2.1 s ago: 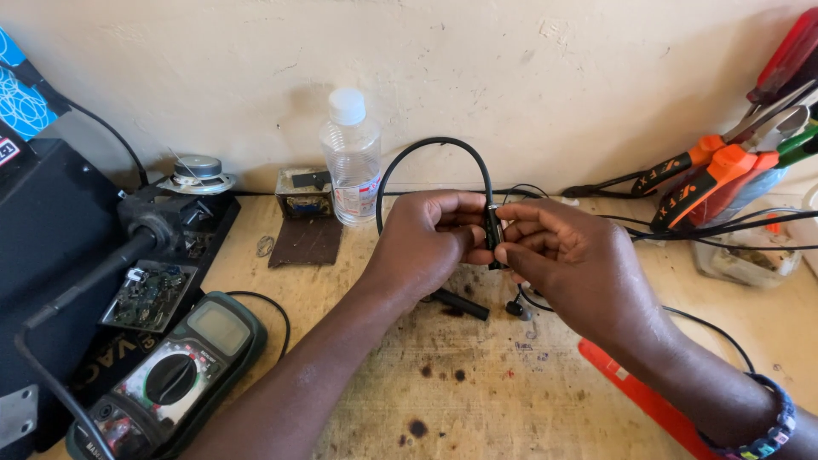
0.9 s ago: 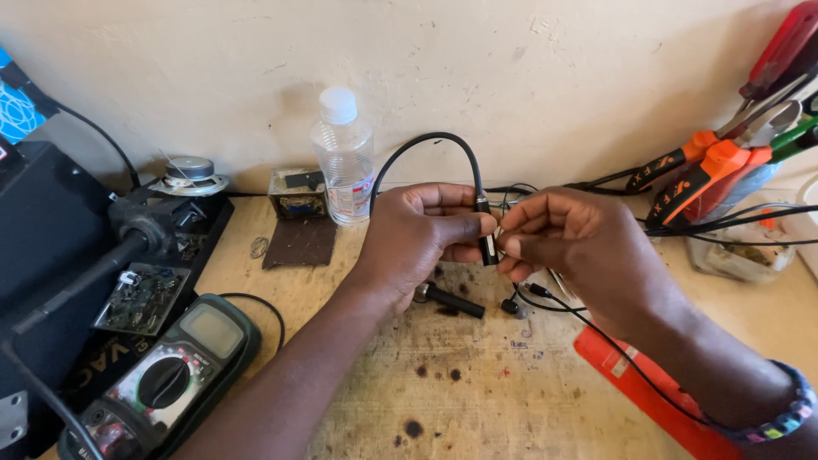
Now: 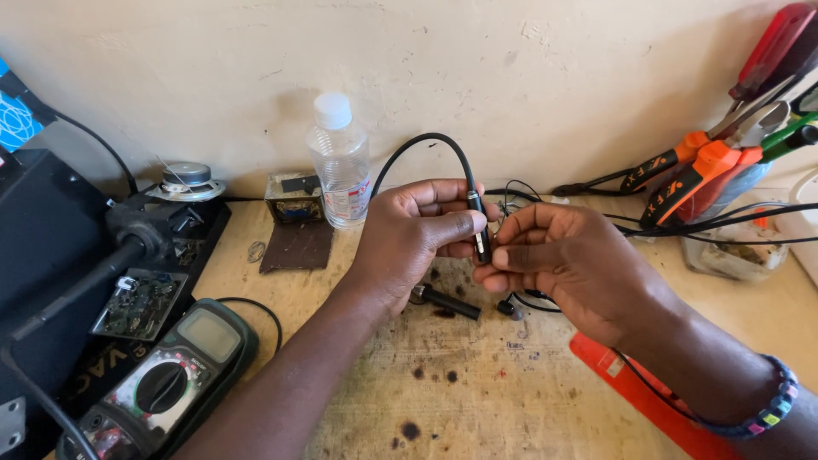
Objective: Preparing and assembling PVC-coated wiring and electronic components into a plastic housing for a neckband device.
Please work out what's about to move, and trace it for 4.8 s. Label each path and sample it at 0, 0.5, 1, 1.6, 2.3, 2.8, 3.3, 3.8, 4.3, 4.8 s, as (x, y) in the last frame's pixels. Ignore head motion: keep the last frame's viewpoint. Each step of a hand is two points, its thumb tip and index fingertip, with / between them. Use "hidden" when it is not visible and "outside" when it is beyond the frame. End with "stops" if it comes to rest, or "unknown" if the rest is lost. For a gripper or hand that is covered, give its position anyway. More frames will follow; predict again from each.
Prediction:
black neckband earphones: (406, 143) (406, 143) (404, 146) (405, 150) (406, 142) (405, 140) (389, 139) (390, 142) (393, 134) (392, 131)
left hand: (483, 217)/(484, 192) (477, 216)/(480, 189) (470, 223)/(481, 198) (472, 220)/(484, 203) (462, 203)/(472, 193) (462, 207)/(472, 195) (469, 216)/(474, 196) (481, 231)/(484, 206) (494, 208)/(484, 225) (479, 199)/(491, 197)
right hand: (492, 257)/(501, 246) (485, 253)/(491, 241) (480, 253)/(507, 232) (480, 259)/(513, 243) (472, 255)/(483, 254) (481, 244)/(503, 275) (478, 235)/(475, 224) (479, 230)/(480, 220) (493, 224)/(474, 239) (507, 215)/(479, 230)

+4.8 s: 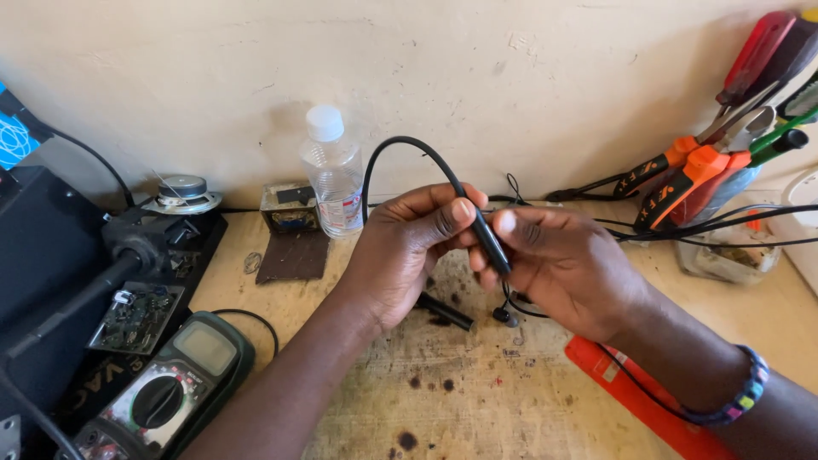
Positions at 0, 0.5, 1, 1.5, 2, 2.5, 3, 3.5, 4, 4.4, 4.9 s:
black neckband earphones: (383, 143) (369, 141) (374, 136) (390, 141) (392, 136) (415, 138) (348, 297) (351, 297) (464, 203) (475, 213) (470, 209)
left hand: (471, 209)/(483, 206) (452, 189)/(456, 197) (471, 210)/(482, 186) (466, 194)/(485, 189) (465, 201)/(483, 178) (466, 195)/(456, 166) (483, 239)/(503, 212) (480, 238)/(505, 207) (472, 220)/(486, 205) (483, 218)/(496, 200) (478, 225)/(487, 203)
right hand: (500, 223)/(472, 238) (480, 236)/(503, 248) (479, 243)/(503, 261) (475, 260)/(496, 256) (479, 250)/(506, 250) (524, 212)/(536, 218) (505, 241)/(516, 243) (508, 232)/(506, 232) (554, 220)/(544, 222) (510, 265)/(524, 268) (564, 281)/(565, 278)

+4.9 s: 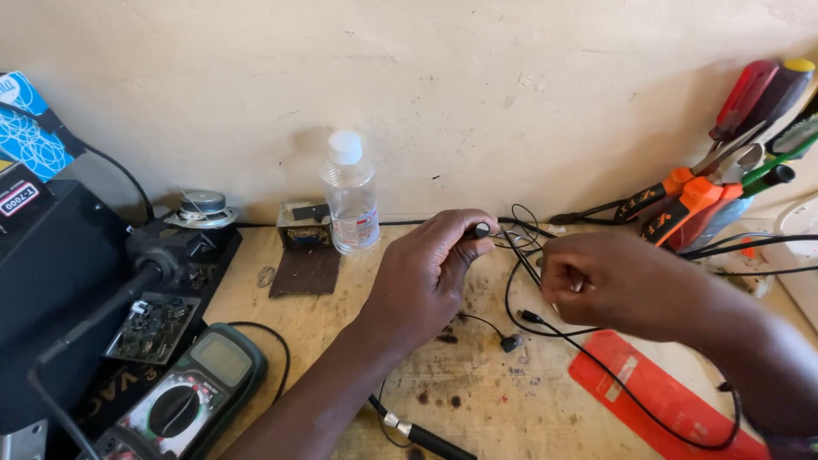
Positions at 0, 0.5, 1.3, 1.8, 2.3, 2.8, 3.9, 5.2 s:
black neckband earphones: (478, 230) (485, 238) (488, 239) (373, 297) (372, 293) (370, 292) (351, 278) (346, 275)
left hand: (486, 245)/(494, 225) (489, 246)/(496, 227) (490, 246)/(500, 226) (480, 258)/(504, 230) (495, 260)/(498, 244) (484, 263)/(497, 235) (485, 269)/(499, 256) (486, 260)/(491, 242)
right hand: (566, 300)/(567, 298) (559, 241)/(524, 230) (550, 256)/(515, 240) (546, 269)/(511, 247) (538, 268)/(497, 246) (534, 269)/(495, 249) (528, 270)/(499, 265) (523, 273)/(492, 249)

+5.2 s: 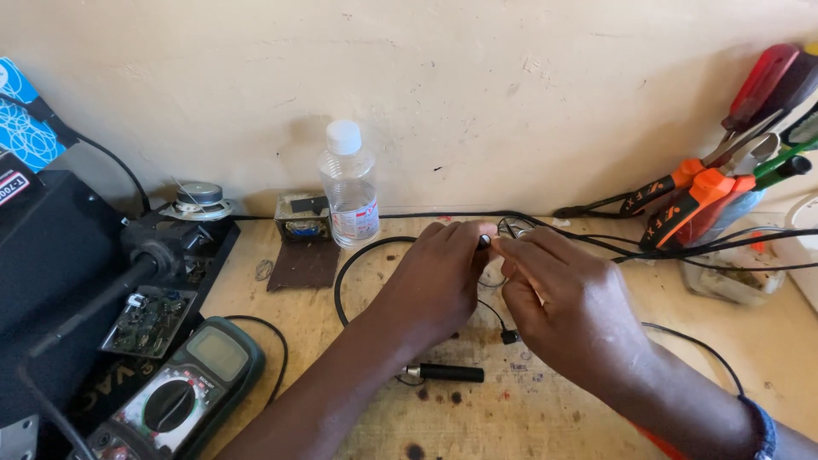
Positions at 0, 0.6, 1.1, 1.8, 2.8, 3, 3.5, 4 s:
left hand: (487, 253)/(493, 235) (485, 249)/(494, 206) (493, 238)/(498, 221) (492, 247)/(496, 222) (494, 268)/(493, 261) (491, 269)/(493, 261) (502, 265)/(497, 253) (498, 254)/(490, 246)
right hand: (525, 266)/(493, 241) (540, 246)/(500, 207) (530, 241)/(506, 222) (529, 251)/(503, 246) (536, 262)/(511, 262) (535, 259)/(511, 256) (533, 249)/(507, 251) (547, 239)/(519, 234)

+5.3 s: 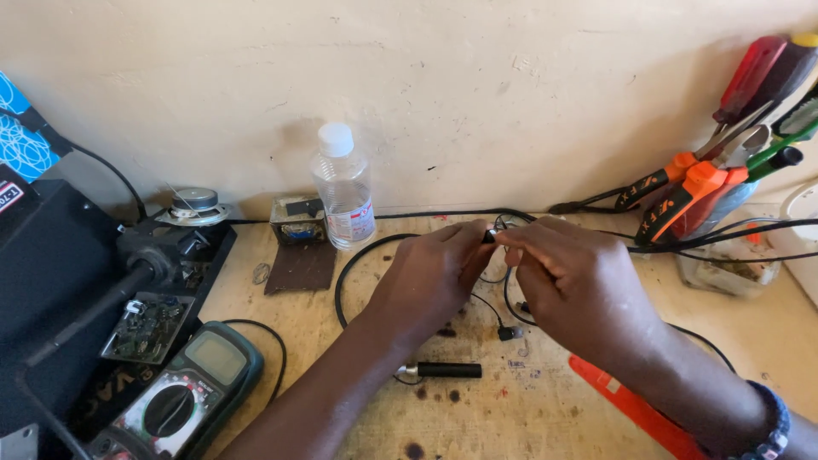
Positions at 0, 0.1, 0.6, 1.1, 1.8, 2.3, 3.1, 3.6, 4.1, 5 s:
left hand: (492, 250)/(492, 230) (493, 252)/(494, 237) (491, 244)/(474, 253) (491, 242)/(477, 247) (493, 246)/(485, 241) (493, 250)/(485, 249) (487, 241)/(471, 219) stops
right hand: (525, 249)/(495, 238) (526, 252)/(497, 239) (520, 246)/(495, 236) (525, 244)/(498, 233) (514, 246)/(498, 243) (525, 252)/(499, 247) (504, 240)/(493, 228) (512, 241)/(490, 236) (508, 247)/(487, 239) (506, 249)/(489, 241)

